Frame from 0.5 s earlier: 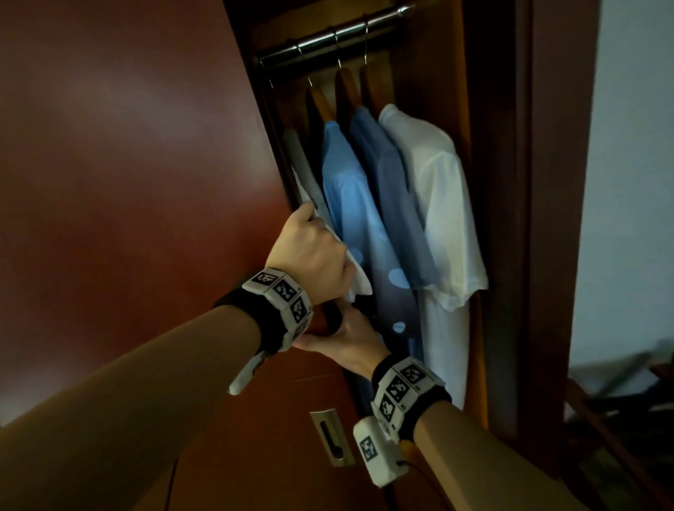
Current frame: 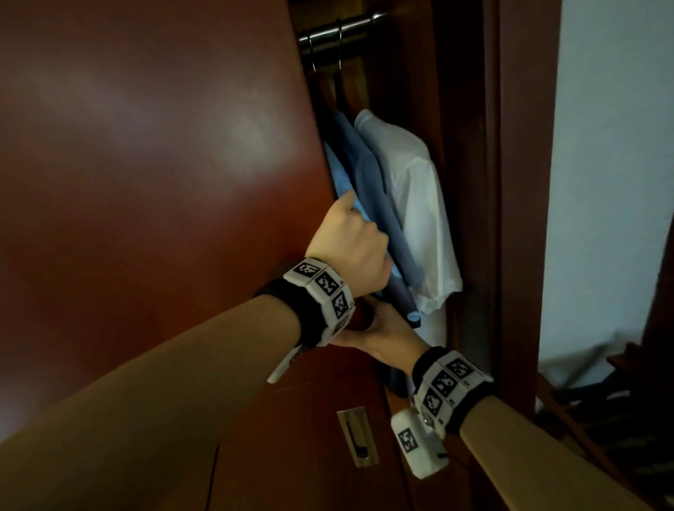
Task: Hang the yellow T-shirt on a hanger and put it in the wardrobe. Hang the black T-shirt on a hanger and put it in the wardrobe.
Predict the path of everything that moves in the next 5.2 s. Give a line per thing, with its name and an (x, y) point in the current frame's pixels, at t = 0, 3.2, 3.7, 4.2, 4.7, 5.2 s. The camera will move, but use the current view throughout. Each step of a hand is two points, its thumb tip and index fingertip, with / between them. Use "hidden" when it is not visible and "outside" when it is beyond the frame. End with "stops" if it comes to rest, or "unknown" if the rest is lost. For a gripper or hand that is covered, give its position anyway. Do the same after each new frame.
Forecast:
dark red sliding wardrobe door: (179, 232) outside outside outside stops
orange-brown wooden hanger: hidden hidden (46, 212) (46, 212) (46, 212) (22, 212)
left hand: (385, 251)/(354, 269) outside (0, 296)/(29, 279) outside/(21, 303) outside/(3, 262) outside

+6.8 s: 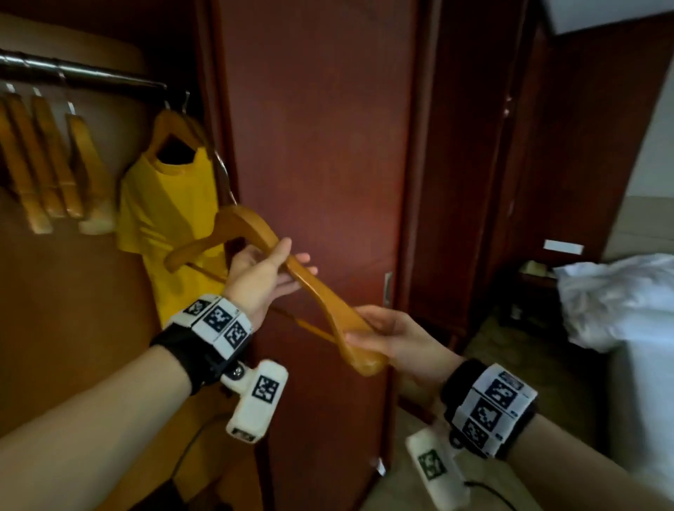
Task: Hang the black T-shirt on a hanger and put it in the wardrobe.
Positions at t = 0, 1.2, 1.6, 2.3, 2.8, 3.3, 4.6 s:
orange-brown wooden hanger: (253, 232) outside outside outside outside outside outside
left hand: (291, 240)/(287, 249) outside outside outside outside outside outside
right hand: (343, 339)/(338, 320) outside outside outside outside outside outside

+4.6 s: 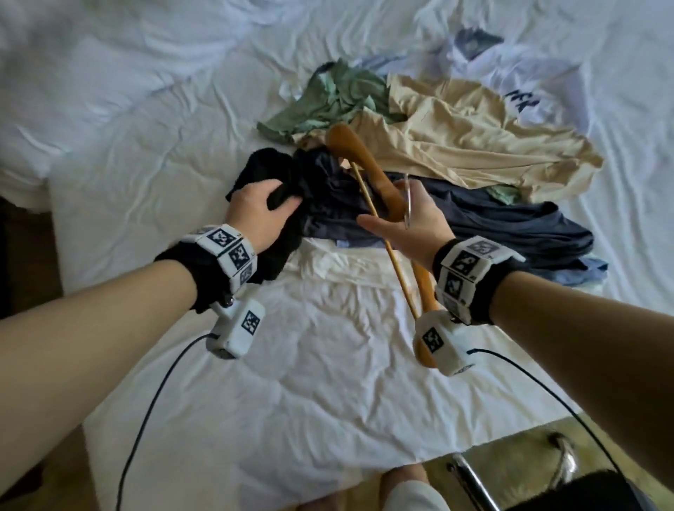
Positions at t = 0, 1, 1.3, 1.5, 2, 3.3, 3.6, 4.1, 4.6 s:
black printed T-shirt: (269, 205) outside hidden outside outside hidden hidden hidden hidden

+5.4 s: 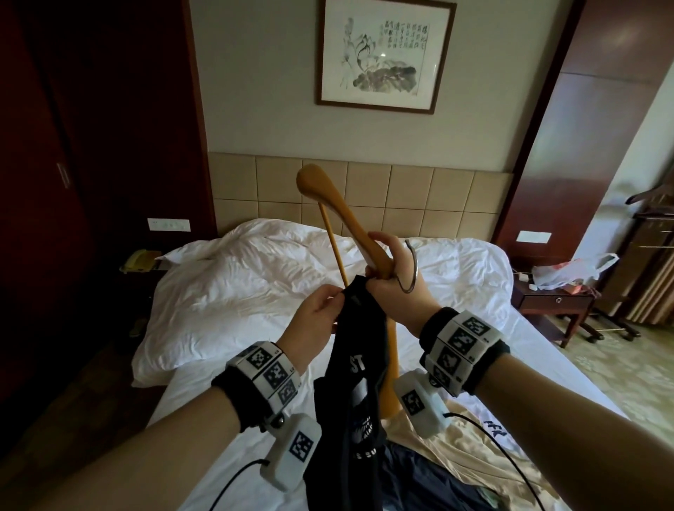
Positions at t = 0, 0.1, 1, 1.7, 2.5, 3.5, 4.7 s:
orange-brown wooden hanger: (380, 263) (380, 264) (443, 265) (399, 208) (392, 306) (371, 318) (307, 290)
black printed T-shirt: (350, 400) (351, 401) (316, 396) (273, 426) (333, 402) (342, 446) (314, 457)
left hand: (342, 295)/(350, 303) (346, 297)/(353, 307) (311, 323)/(295, 325) (291, 355)/(257, 346) (287, 326)/(256, 321) (337, 355)/(327, 332) (272, 333)/(243, 340)
right hand: (374, 282)/(366, 241) (374, 281)/(367, 240) (425, 280)/(425, 247) (375, 227)/(381, 188) (383, 326)/(366, 282) (378, 344)/(349, 322) (359, 335)/(377, 330)

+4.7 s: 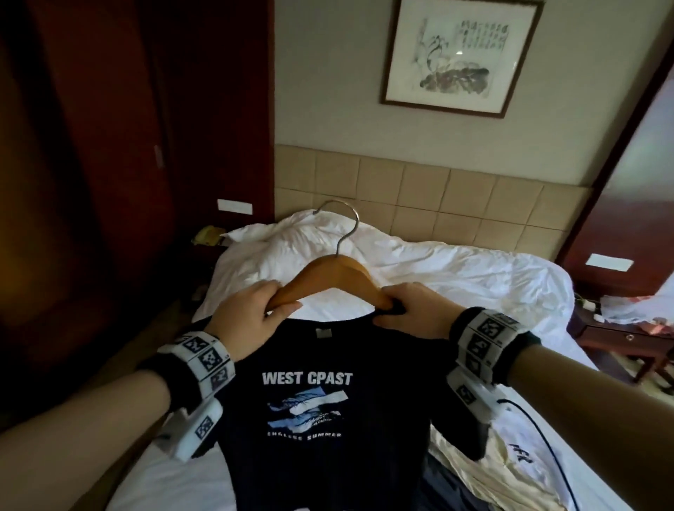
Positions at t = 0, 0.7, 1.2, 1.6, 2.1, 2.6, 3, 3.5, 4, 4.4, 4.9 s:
orange-brown wooden hanger: (335, 274) outside hidden hidden hidden hidden hidden hidden hidden hidden hidden
black printed T-shirt: (321, 411) outside hidden hidden hidden hidden hidden hidden hidden hidden hidden
left hand: (301, 305)/(278, 307) outside unknown
right hand: (375, 320)/(391, 317) outside unknown

